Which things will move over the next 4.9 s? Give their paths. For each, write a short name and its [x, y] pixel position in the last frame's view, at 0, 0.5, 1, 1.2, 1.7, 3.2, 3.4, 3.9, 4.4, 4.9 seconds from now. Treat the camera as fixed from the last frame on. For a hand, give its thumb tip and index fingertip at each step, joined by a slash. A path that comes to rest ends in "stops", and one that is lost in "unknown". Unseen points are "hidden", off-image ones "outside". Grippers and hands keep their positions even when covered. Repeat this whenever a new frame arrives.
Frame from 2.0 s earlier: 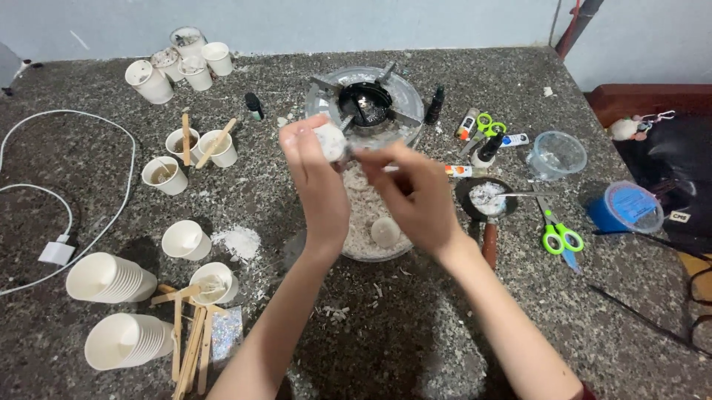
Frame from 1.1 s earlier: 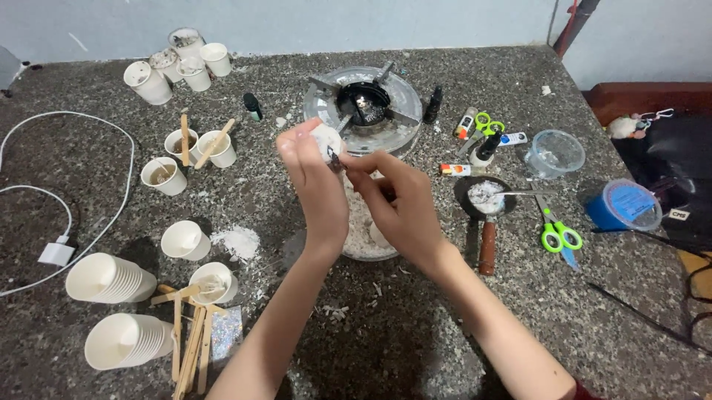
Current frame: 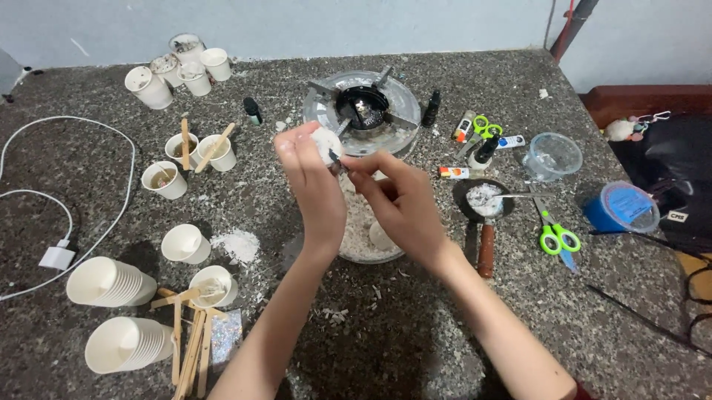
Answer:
round white wax piece: [326, 144] [332, 154] [329, 186] [335, 191] [322, 193] [328, 199] [327, 198] [337, 182] [357, 191] [358, 196]
small metal blade: [336, 160] [352, 161] [380, 188] [377, 191] [328, 284] hidden hidden hidden [379, 200] [377, 205]
left hand: [303, 133]/[318, 128] [309, 139]/[324, 136] [343, 183]/[332, 174] [340, 186]/[338, 175] [328, 184]/[335, 176] [332, 188]/[339, 181] [332, 189]/[339, 182] [342, 189]/[338, 164] [368, 207]/[356, 172] [365, 215]/[353, 180]
right hand: [353, 176]/[342, 168] [371, 171]/[359, 162] [392, 202]/[379, 184] [389, 204]/[378, 185] [347, 297]/[331, 288] [322, 285]/[320, 282] [322, 294]/[319, 281] [374, 226]/[358, 217] [393, 207]/[383, 180] [389, 212]/[375, 191]

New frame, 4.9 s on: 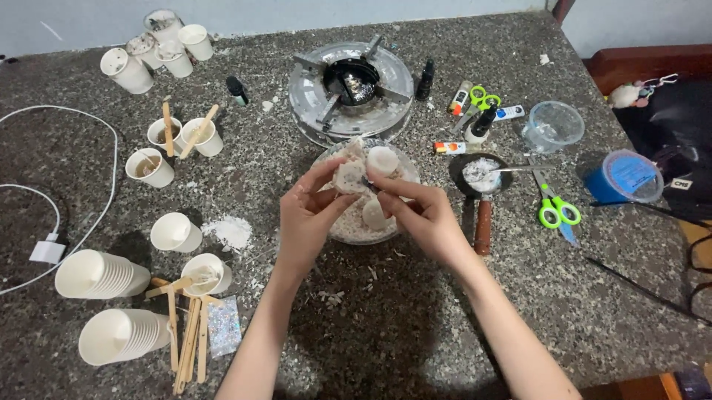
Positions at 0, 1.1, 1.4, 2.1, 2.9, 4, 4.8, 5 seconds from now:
right hand: [383, 192]/[368, 171] [386, 191]/[372, 173] [382, 194]/[370, 171] [380, 199]/[365, 168] [381, 195]/[369, 169] [371, 201]/[357, 168] [380, 201]/[362, 174] [376, 196]/[360, 175]

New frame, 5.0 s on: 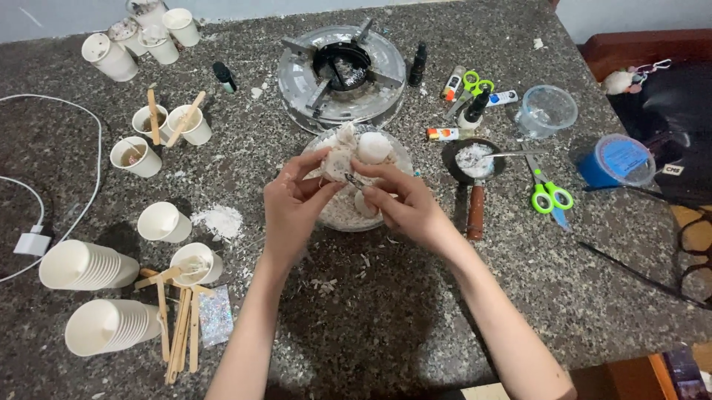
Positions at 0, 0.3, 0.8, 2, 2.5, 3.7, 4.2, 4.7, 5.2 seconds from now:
round white wax piece: [337, 166] [338, 164] [321, 161] [339, 175] [342, 175] [320, 162] [325, 161] stops
small metal blade: [354, 181] [359, 171] [352, 181] [360, 176] [363, 176] [368, 169] [362, 169] [348, 181] [367, 165]
left hand: [343, 185]/[328, 148] [346, 184]/[330, 149] [336, 176]/[316, 141] [347, 196]/[333, 162] [351, 197]/[338, 160] [336, 180]/[313, 147] [333, 177]/[317, 140] stops
right hand: [367, 185]/[351, 164] [376, 181]/[360, 163] [367, 185]/[352, 170] [369, 179]/[351, 157] [372, 186]/[354, 166] [372, 180]/[357, 168] [374, 181]/[362, 158] [364, 186]/[347, 171] [383, 176]/[365, 163]

